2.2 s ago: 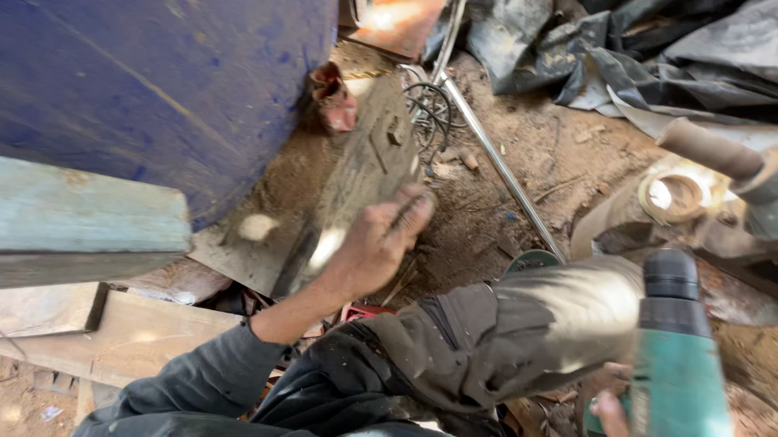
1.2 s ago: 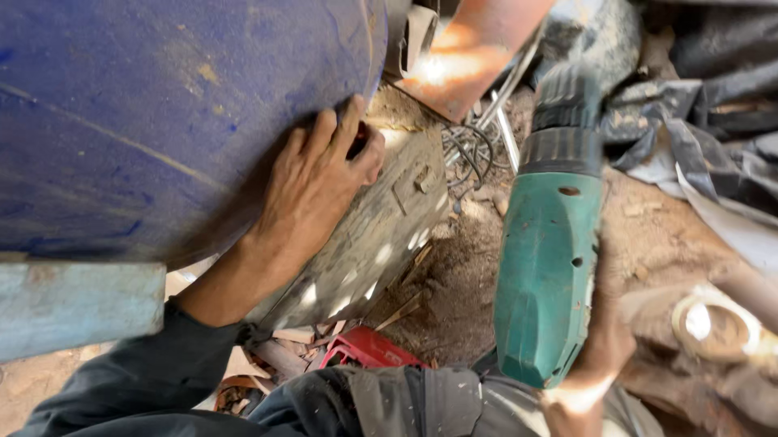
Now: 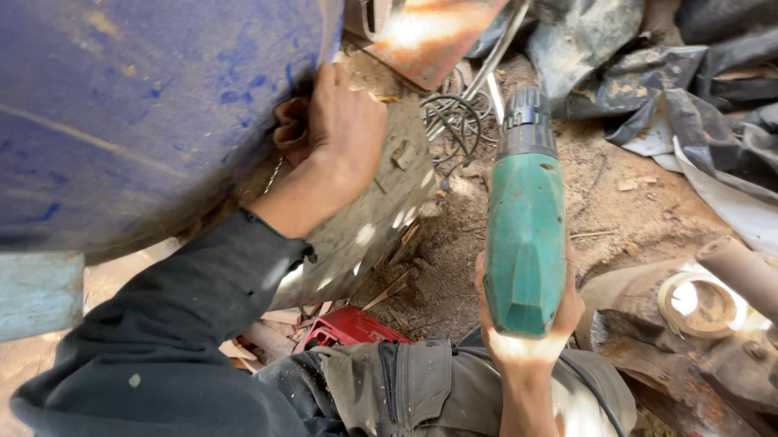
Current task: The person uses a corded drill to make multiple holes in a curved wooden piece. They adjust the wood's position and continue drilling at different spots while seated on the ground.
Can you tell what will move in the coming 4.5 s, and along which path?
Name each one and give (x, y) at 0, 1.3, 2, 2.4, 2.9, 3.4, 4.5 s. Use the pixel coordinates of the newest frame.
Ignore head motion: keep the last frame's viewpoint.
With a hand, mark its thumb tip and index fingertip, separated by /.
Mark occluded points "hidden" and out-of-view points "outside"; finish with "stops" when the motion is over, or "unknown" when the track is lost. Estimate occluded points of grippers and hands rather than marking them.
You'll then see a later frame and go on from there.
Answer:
green corded drill: (525, 225) (580, 290) outside outside outside outside outside
left hand: (356, 121)/(346, 127) (359, 164)/(363, 155) outside outside unknown
right hand: (497, 262)/(555, 225) (534, 325)/(576, 302) outside outside outside outside outside

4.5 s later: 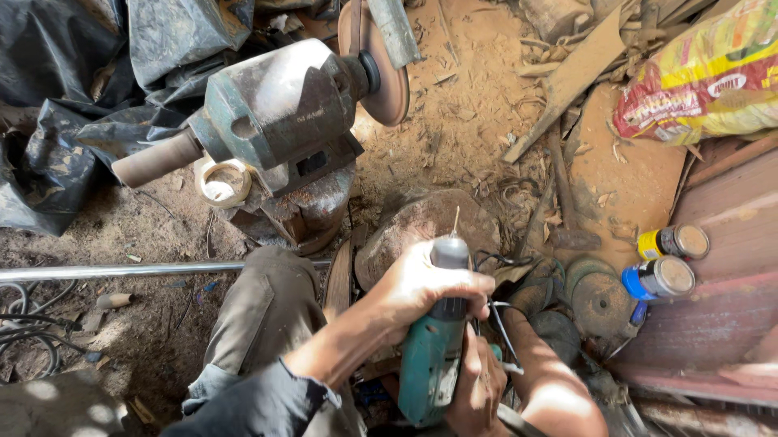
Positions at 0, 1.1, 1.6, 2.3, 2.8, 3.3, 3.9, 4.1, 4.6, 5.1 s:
green corded drill: (433, 346) (371, 384) (374, 374) (632, 296) (628, 375) (566, 324) (602, 344) (541, 294) (445, 254) (428, 249)
curved wooden piece: (339, 279) (339, 279) (339, 279) (339, 279) (357, 291) (345, 283) (371, 258) (364, 273) (364, 243) (378, 233)
thin drill bit: (456, 221) hidden hidden hidden hidden hidden (560, 241) hidden hidden hidden
left hand: (488, 283)/(479, 286) (428, 365)/(440, 359) (434, 335)/(432, 314) (485, 307)/(475, 290) (372, 329)/(363, 315) (344, 291)/(344, 300) (389, 294)/(405, 291) (381, 284)/(394, 285) (379, 247)/(396, 261) (391, 242)/(399, 244)
right hand: (444, 339)/(466, 313) (430, 323)/(430, 309) (425, 305)/(416, 286) (583, 301)/(602, 300) (632, 326)/(626, 321) (567, 303)/(569, 284) (570, 381)/(581, 360) (512, 325)/(532, 305) (422, 297)/(453, 261) (426, 285)/(454, 263)

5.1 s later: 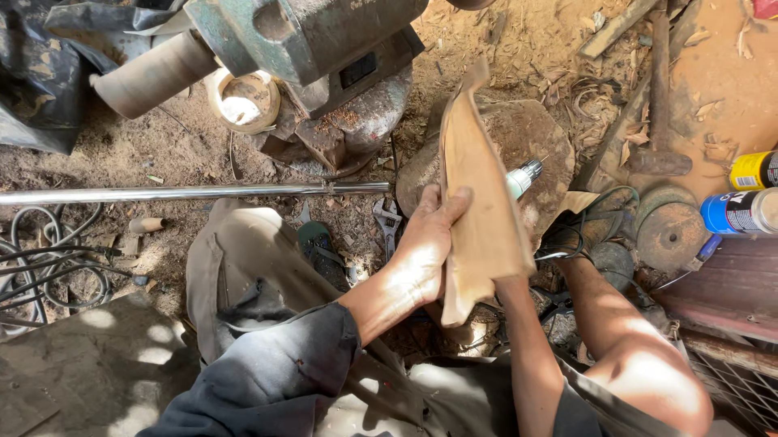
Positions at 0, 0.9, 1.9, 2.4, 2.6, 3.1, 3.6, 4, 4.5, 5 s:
curved wooden piece: (478, 200) (563, 253) (369, 85) (369, 85) (405, 138) (453, 154) (541, 137) (663, 108) outside outside
bench grinder with sanding disc: (310, 30) (310, 30) outside outside outside stops
left hand: (460, 188)/(463, 186) (518, 260)/(526, 226) (221, 88)/(234, 98) (183, 74)/(175, 74) (301, 141)/(299, 133) (366, 148)/(344, 105) (399, 170)/(386, 145) (501, 205)/(502, 198) (469, 164)/(465, 146) (470, 116)/(450, 103)
right hand: (479, 229)/(515, 204) (533, 220)/(515, 206) (425, 42)/(409, 44) (407, 103)/(416, 96) (444, 145)/(474, 137) (433, 164)/(465, 146) (513, 157)/(513, 138) (515, 100)/(476, 114) (502, 47)/(464, 65) (463, 15)/(443, 16)

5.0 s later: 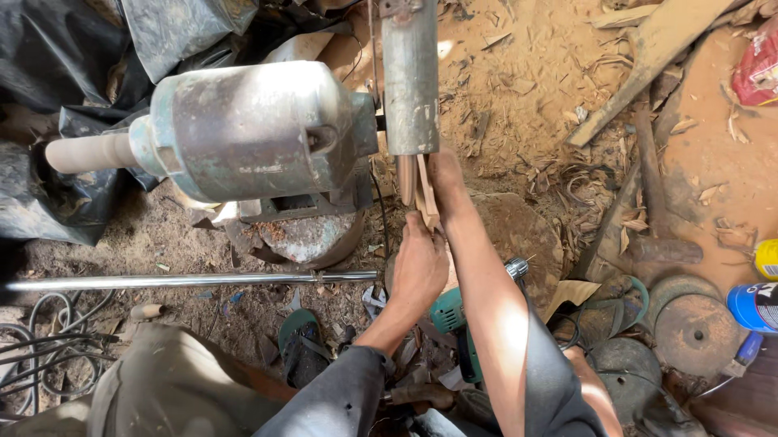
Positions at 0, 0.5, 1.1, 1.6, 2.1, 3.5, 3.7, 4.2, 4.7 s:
curved wooden piece: (424, 188) (424, 166) (420, 164) (427, 175) (467, 270) outside outside outside outside
left hand: (434, 230)/(419, 214) (419, 215)/(403, 199) (416, 207)/(404, 197) (419, 220)/(405, 201) (430, 282)/(419, 264) outside/(430, 409) outside/(431, 419) outside/(422, 414) (394, 399)/(409, 349)
right hand: (428, 139)/(412, 138) (410, 132)/(401, 134) (403, 126)/(397, 127) (411, 130)/(398, 139) (421, 166)/(410, 158) (440, 316)/(421, 321) (474, 346)/(449, 319) (538, 345)/(479, 315) (550, 336)/(541, 309)

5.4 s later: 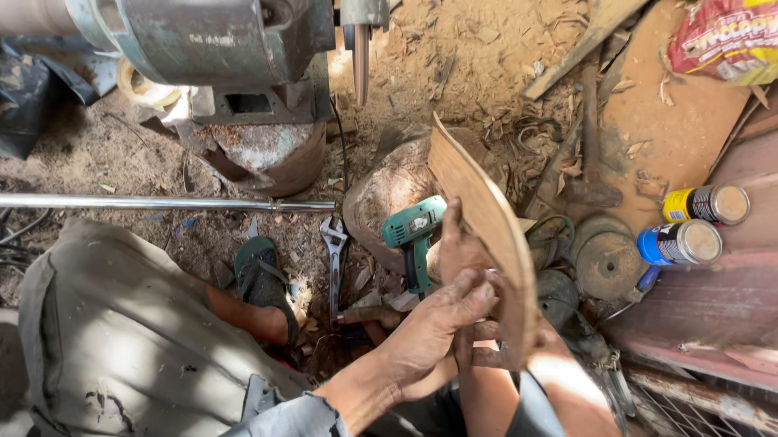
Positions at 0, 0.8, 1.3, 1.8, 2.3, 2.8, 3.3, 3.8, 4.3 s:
curved wooden piece: (486, 225) (417, 123) (398, 118) (382, 113) (379, 122) (382, 124) (382, 125) (375, 128) (370, 145)
left hand: (479, 290)/(502, 288) (407, 187)/(421, 184) (388, 135)/(392, 134) (361, 115)/(375, 106) (356, 120)/(362, 109) (360, 113)/(378, 95) (361, 121)/(379, 108) (368, 152)/(378, 147) (361, 224)/(367, 213)
right hand: (459, 214)/(461, 199) (437, 88)/(408, 102) (394, 41)/(377, 50) (385, 42)/(370, 45) (383, 52)/(371, 50) (386, 64)/(375, 59) (387, 56)/(373, 53) (375, 72)/(366, 79) (382, 78)/(378, 80)

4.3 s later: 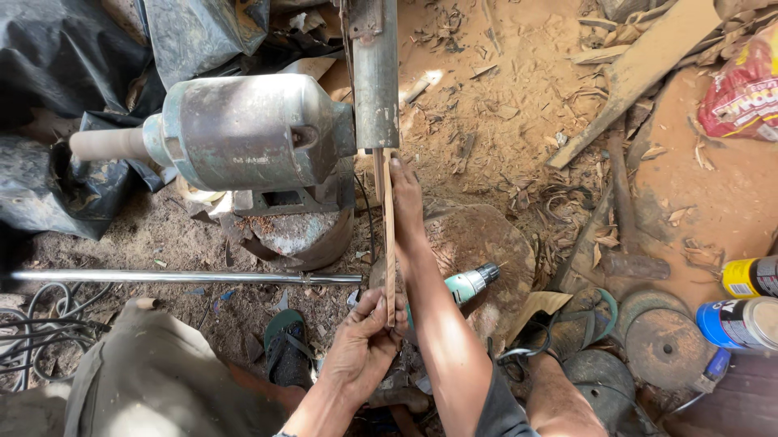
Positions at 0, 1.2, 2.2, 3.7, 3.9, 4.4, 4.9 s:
green corded drill: (464, 285) (464, 285) (464, 285) (465, 292) (467, 299) outside (494, 423)
curved wooden piece: (389, 225) (489, 299) (464, 345) (397, 291) (388, 284) (404, 303) (362, 272)
thin drill bit: (503, 263) hidden hidden (524, 258) (534, 275) (569, 339) hidden
left hand: (384, 303)/(389, 292) outside/(452, 425) (330, 268)/(342, 238) (371, 344)/(372, 329) (377, 344)/(372, 314) (397, 343)/(406, 337) (426, 399)/(441, 389)
right hand: (398, 163)/(394, 160) (535, 266)/(479, 247) (468, 344)/(470, 307) (432, 328)/(489, 298) (445, 334)/(483, 301) outside/(547, 430) (462, 428)/(475, 412)

